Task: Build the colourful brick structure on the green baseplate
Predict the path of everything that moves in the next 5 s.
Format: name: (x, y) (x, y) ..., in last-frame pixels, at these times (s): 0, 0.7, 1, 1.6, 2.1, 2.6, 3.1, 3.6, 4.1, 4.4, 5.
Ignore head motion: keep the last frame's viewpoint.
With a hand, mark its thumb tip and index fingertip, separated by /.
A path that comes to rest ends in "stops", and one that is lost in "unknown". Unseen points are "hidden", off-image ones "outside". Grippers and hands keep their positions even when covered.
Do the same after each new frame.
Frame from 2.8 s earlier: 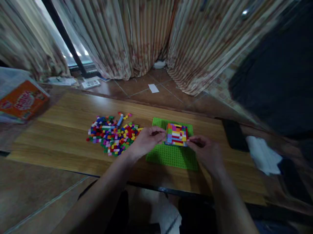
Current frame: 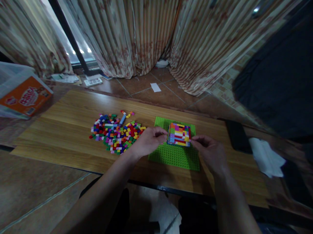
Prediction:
small dark-green brick: hidden hidden hidden hidden hidden hidden (147, 142) (148, 140) (149, 135) (175, 129) (184, 137)
left hand: (167, 138)/(169, 139) (168, 140)/(171, 140) (167, 137)/(169, 137) (139, 113)/(139, 117) (137, 120)/(139, 120) (141, 123)/(142, 123) (141, 124)/(144, 125) (145, 127)/(146, 130) (151, 127)/(153, 131) (157, 132)/(157, 132) (162, 133)/(162, 134)
right hand: (190, 140)/(191, 140) (190, 140)/(192, 138) (190, 140)/(192, 138) (153, 142)/(150, 141) (139, 140)/(140, 137) (146, 140)/(142, 138) (149, 142)/(145, 141) (148, 140)/(147, 140) (155, 134)/(149, 130) (179, 130)/(174, 127) (185, 139)/(184, 138)

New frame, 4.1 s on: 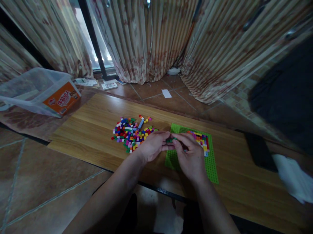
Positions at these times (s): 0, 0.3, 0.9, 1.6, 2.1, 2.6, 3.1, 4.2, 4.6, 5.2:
small dark-green brick: (169, 140) (196, 137) (203, 145) (201, 147) (202, 147) (184, 145) (183, 146) (194, 142) stops
left hand: (171, 133)/(174, 137) (178, 138)/(177, 139) (182, 140)/(182, 141) (182, 140)/(183, 141) (182, 140)/(184, 140) (184, 149)/(188, 140) (187, 149)/(188, 141) (189, 141)/(187, 141) (189, 138)/(182, 146) (189, 140)/(182, 146)
right hand: (176, 140)/(170, 136) (200, 138)/(195, 135) (204, 148)/(203, 147) (202, 147)/(201, 147) (204, 146)/(204, 146) (188, 148)/(184, 142) (183, 149)/(181, 145) (198, 143)/(195, 142) (198, 144)/(196, 144) (195, 144)/(192, 143)

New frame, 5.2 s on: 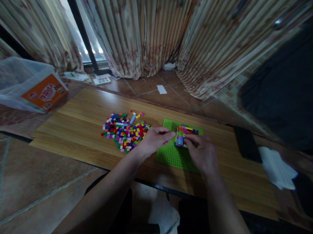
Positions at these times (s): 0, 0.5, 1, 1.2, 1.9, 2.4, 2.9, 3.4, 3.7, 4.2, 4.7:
small dark-green brick: (185, 136) (185, 137) (185, 136) (185, 137) (185, 134) (171, 137) (179, 136) (186, 137) stops
left hand: (178, 134)/(172, 140) (178, 135)/(173, 140) (177, 135)/(172, 140) (178, 135)/(172, 141) (171, 131)/(176, 135) (172, 132)/(176, 133) (176, 132)/(176, 134) (172, 136)/(175, 139) (174, 138)/(175, 140) (174, 140)/(176, 141) (177, 143)/(180, 142)
right hand: (186, 138)/(183, 137) (187, 138)/(185, 138) (186, 137)/(185, 137) (186, 137)/(185, 136) (188, 135)/(186, 134) (174, 140)/(171, 136) (182, 138)/(180, 137) (188, 138)/(187, 137) (186, 137)/(185, 137) (188, 137)/(187, 138) (188, 137)/(188, 138)

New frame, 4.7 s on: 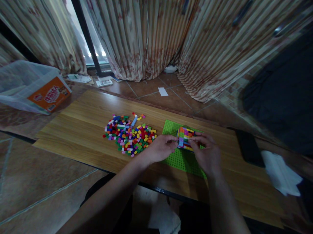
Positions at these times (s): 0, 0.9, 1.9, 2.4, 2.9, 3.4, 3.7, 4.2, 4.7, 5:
long light-blue brick: (134, 121) (134, 121) (156, 132) (169, 139) (182, 153) (197, 152) (198, 151) (194, 148) stops
left hand: (178, 146)/(181, 145) (179, 148)/(182, 149) (133, 124)/(133, 124) (166, 141)/(166, 145) (180, 153)/(180, 154) (175, 144)/(177, 147) (177, 140)/(180, 141) (187, 146)/(189, 145) (188, 147)/(189, 144) (188, 148)/(187, 148)
right hand: (190, 140)/(189, 141) (189, 139)/(190, 140) (162, 140)/(158, 140) (171, 144)/(167, 138) (186, 157)/(182, 158) (203, 156)/(201, 155) (204, 153)/(201, 153) (198, 152)/(195, 150) stops

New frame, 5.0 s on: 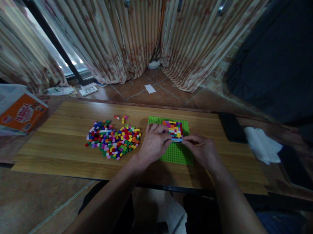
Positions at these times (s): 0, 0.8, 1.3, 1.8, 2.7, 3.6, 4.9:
left hand: (172, 140)/(172, 140) (170, 139)/(171, 142) (170, 141)/(171, 141) (142, 121)/(146, 120) (114, 119)/(113, 117) (117, 117)/(120, 119) (117, 118)/(119, 121)
right hand: (182, 141)/(180, 141) (182, 140)/(180, 142) (182, 141)/(181, 142) (178, 136)/(176, 137) (136, 148)/(135, 150) (144, 136)/(139, 129) (136, 134)/(132, 132)

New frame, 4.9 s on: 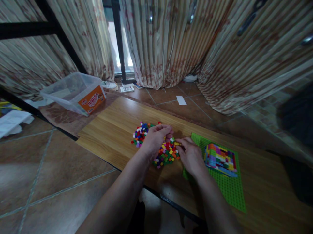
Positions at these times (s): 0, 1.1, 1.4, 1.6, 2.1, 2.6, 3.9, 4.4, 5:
small yellow brick: hidden (192, 140) (231, 149) (248, 162) (237, 169) (235, 168) (234, 168) (238, 169) (239, 170)
handful of small orange-yellow bricks: hidden (185, 147) (192, 150) (196, 152) (202, 156) (202, 157) (203, 158) stops
left hand: (173, 127)/(174, 130) (189, 138)/(195, 140) (193, 139)/(202, 143) (202, 145)/(208, 146) (211, 149)/(214, 151) (212, 150)/(214, 152) (215, 152)/(215, 152) stops
right hand: (178, 145)/(173, 142) (193, 143)/(190, 140) (228, 152)/(230, 151) (248, 164)/(249, 164) (240, 171)/(235, 169) (238, 171)/(234, 169) (237, 171)/(234, 170) (240, 172)/(237, 171) (244, 174)/(240, 172)

